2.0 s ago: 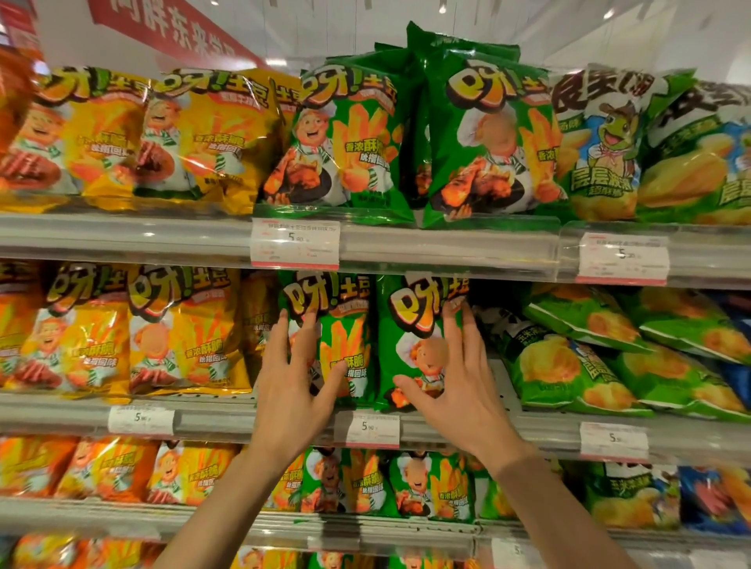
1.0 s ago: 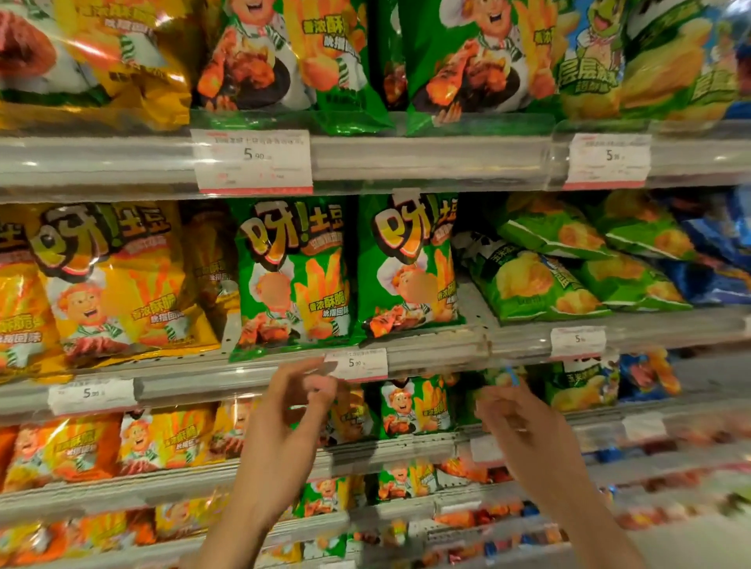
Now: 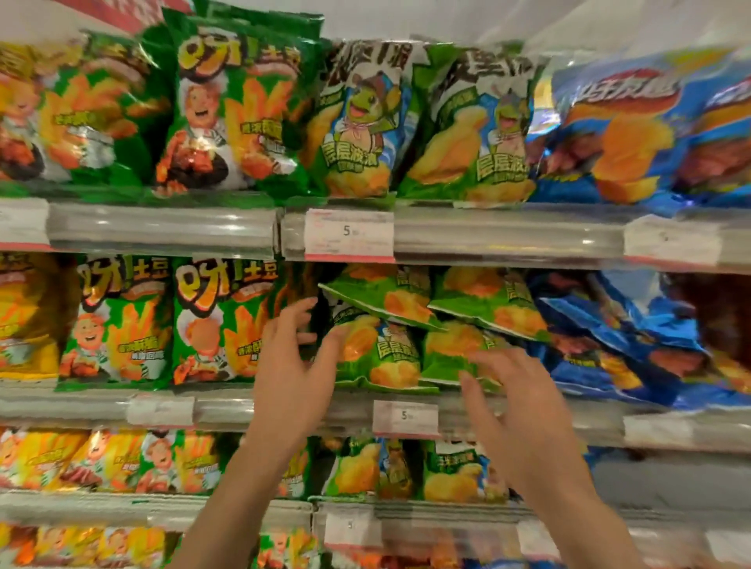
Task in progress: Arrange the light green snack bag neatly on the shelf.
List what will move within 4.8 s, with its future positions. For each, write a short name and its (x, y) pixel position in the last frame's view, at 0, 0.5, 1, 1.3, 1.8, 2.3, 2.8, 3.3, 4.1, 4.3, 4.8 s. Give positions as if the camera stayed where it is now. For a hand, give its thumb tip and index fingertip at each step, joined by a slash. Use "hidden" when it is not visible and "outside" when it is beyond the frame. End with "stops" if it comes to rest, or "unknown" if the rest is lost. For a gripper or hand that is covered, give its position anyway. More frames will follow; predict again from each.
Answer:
light green chip bag with frog: (381, 293) (386, 291) (348, 321) (356, 343) (339, 383) (229, 369) (216, 361) (230, 358) (262, 369) (311, 341) (357, 316)
light green chip bag with frog: (375, 352) (375, 352) (375, 352) (373, 348) (370, 341) (366, 335) (356, 329) (363, 301) (368, 286) hidden hidden
left hand: (339, 326)/(318, 296) (366, 275)/(346, 260) (304, 322)/(290, 302) (301, 364)/(291, 342) (320, 344)/(292, 295) (209, 341)/(169, 286) (189, 328)/(154, 274) (212, 327)/(171, 276) (253, 344)/(210, 286) (297, 316)/(250, 269) (345, 342)/(324, 295)
right hand: (460, 377)/(460, 358) (429, 346)/(438, 311) (409, 305)/(424, 289) (376, 320)/(415, 292) (348, 381)/(400, 316) (338, 313)/(391, 292) (334, 312)/(377, 277) (349, 321)/(389, 269) (352, 306)/(370, 287) (338, 328)/(368, 297) (368, 322)/(388, 281)

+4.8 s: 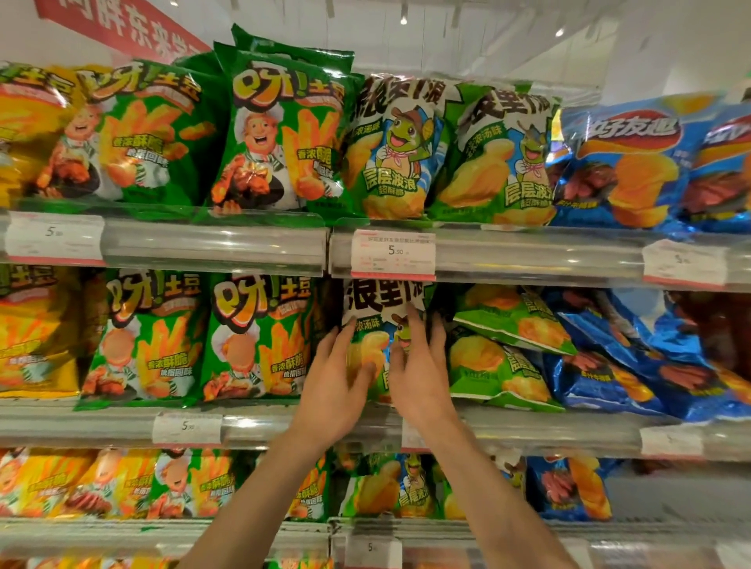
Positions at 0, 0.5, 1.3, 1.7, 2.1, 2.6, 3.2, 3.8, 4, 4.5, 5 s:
light green chip bag with frog: (514, 317) (514, 317) (514, 317) (514, 317) (518, 314) (519, 321) (516, 336) (475, 359) (444, 361) (396, 359) (389, 361)
light green chip bag with frog: (499, 372) (499, 372) (499, 372) (499, 372) (499, 372) (499, 372) (499, 372) (499, 372) (499, 372) (475, 350) (469, 326)
left hand: (372, 360)/(350, 314) (375, 361)/(358, 316) (338, 447)/(339, 422) (433, 394)/(430, 375) (496, 311)/(460, 289) (487, 317)/(466, 309) (416, 302)/(416, 299) (473, 323)/(414, 284) (437, 335)/(383, 286) (385, 330)/(338, 290) (379, 329)/(335, 287)
right hand: (394, 341)/(411, 300) (397, 344)/(414, 309) (491, 490)/(481, 468) (594, 425)/(581, 416) (568, 346)/(567, 326) (580, 301)/(574, 340) (561, 315)/(565, 304) (525, 358)/(534, 317) (505, 356)/(501, 325) (455, 331)/(486, 318) (466, 305)/(497, 283)

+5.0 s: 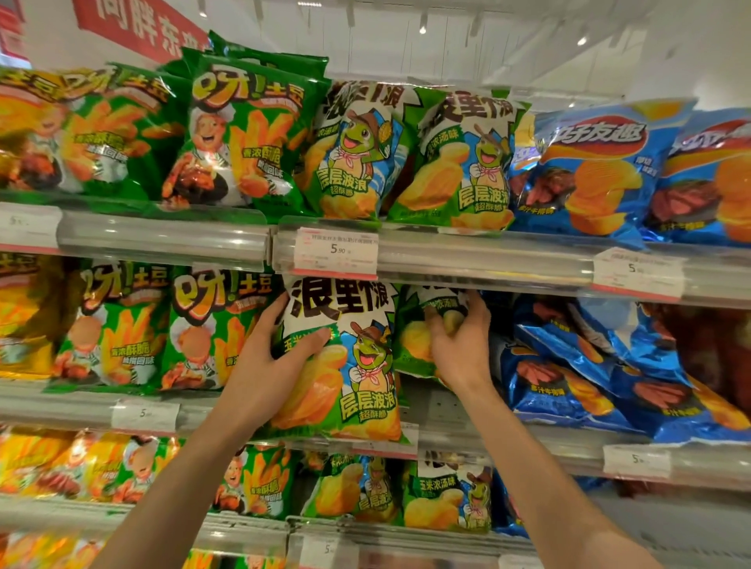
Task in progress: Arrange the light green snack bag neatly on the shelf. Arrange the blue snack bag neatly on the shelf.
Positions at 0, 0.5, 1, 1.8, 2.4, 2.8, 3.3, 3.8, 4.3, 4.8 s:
light green chip bag with frog: (339, 360) (345, 363) (352, 366) (434, 347) stops
light green chip bag with frog: (434, 331) (442, 327) (441, 325) hidden hidden hidden hidden (548, 342) hidden hidden
left hand: (323, 327)/(289, 285) (330, 331)/(298, 289) (336, 340)/(301, 295) (366, 351)/(333, 306) (367, 358)/(343, 308) (337, 391)/(334, 361) (450, 461)/(444, 437) (563, 418)/(550, 395) (572, 359)/(557, 335) (574, 327)/(539, 311)
right hand: (430, 310)/(466, 289) (424, 329)/(482, 292) (440, 310)/(482, 290) (408, 342)/(467, 301) (416, 344)/(471, 306) (443, 416)/(463, 387) (602, 510)/(594, 496) (711, 474)/(708, 465) (697, 392)/(699, 373) (659, 352)/(677, 327)

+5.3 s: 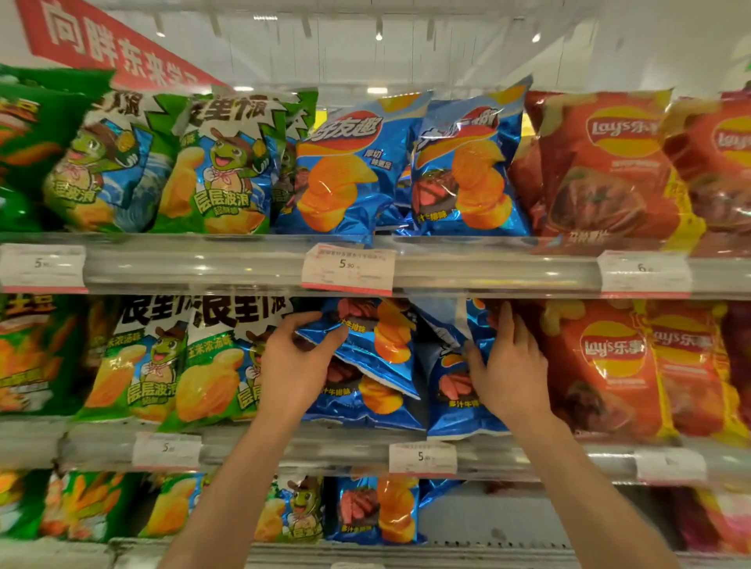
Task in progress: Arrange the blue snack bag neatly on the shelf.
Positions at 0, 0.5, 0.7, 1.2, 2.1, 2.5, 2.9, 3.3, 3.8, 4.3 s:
blue chip bag: (366, 340) (342, 368) (336, 381) (290, 390) (244, 385) (252, 382) (254, 387) (257, 387) (348, 360) (349, 360)
blue chip bag: (366, 401) (366, 401) (366, 401) (366, 401) (339, 362) (352, 344) (352, 345) (349, 344) hidden hidden
blue chip bag: (458, 325) (432, 339) stops
left hand: (343, 327)/(321, 314) (304, 384)/(281, 356) (282, 376)/(266, 344) (260, 375)/(228, 317) (203, 369)/(170, 312) (211, 365)/(177, 309) (214, 374)/(182, 317) (215, 378)/(180, 319) (319, 347)/(291, 304) (318, 385)/(316, 346)
right hand: (470, 347)/(509, 312) (359, 346)/(384, 329) (348, 367)/(378, 334) (348, 375)/(363, 343) (337, 362)/(362, 323) (344, 348)/(373, 315) (345, 371)/(369, 324) (346, 352)/(373, 322) (355, 358)/(382, 326) (369, 368)/(373, 343)

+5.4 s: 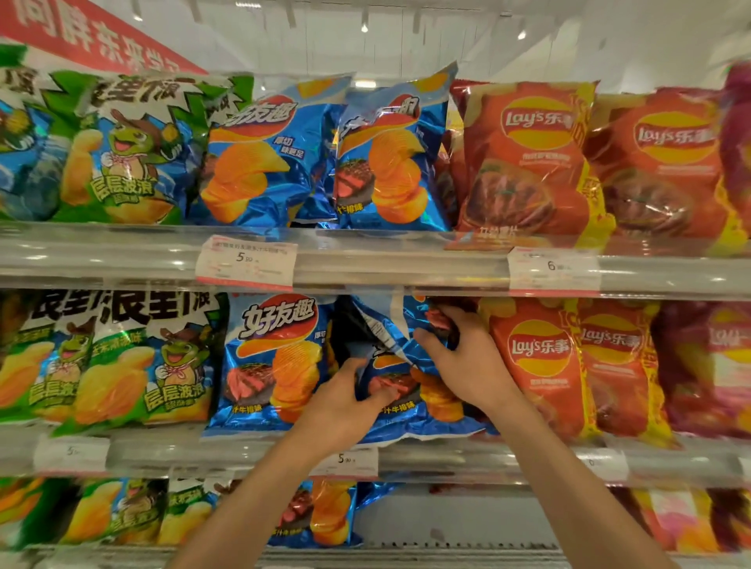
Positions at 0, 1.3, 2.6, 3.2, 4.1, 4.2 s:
blue chip bag: (405, 328) (261, 385) (335, 382) (381, 359) stops
blue chip bag: (417, 401) (397, 390) hidden hidden hidden hidden
left hand: (396, 384)/(377, 361) (248, 359)/(233, 335) (312, 353)/(298, 332) (324, 388)/(323, 354) (329, 482)/(329, 452) (355, 483)/(350, 454)
right hand: (417, 331)/(428, 312) (368, 355)/(415, 337) (372, 357)/(387, 332) (402, 364)/(410, 357) (526, 540)/(517, 521) (537, 531)/(525, 513)

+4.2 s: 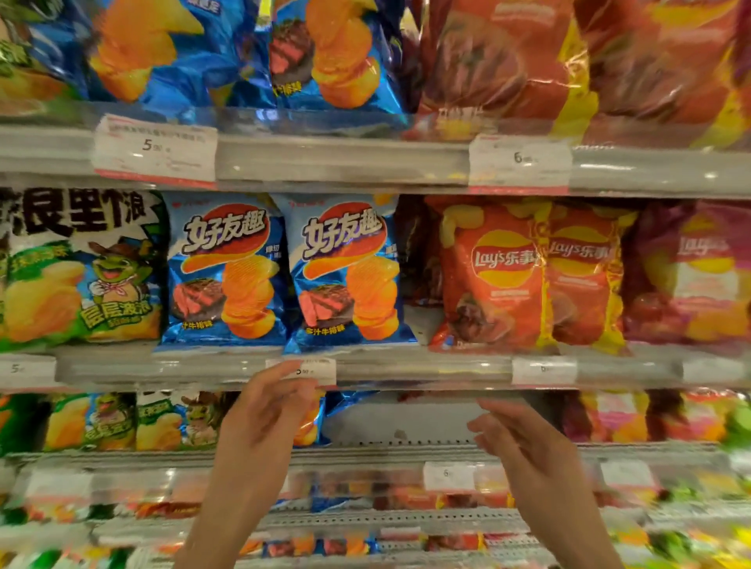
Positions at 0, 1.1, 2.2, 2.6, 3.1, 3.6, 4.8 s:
blue chip bag: (345, 272) (353, 278) (359, 283) (363, 280) (361, 273) (363, 277) (352, 275)
left hand: (309, 392)/(307, 366) (333, 233)/(287, 196) (326, 217)/(299, 206) (323, 214)/(303, 197) (345, 236)/(317, 195) (347, 252)/(317, 209) (201, 366)/(216, 342)
right hand: (487, 425)/(477, 411) (374, 209)/(382, 215) (385, 224)/(389, 229) (392, 216)/(398, 228) (368, 257)/(402, 212) (377, 266)/(411, 222) (398, 377)/(393, 366)

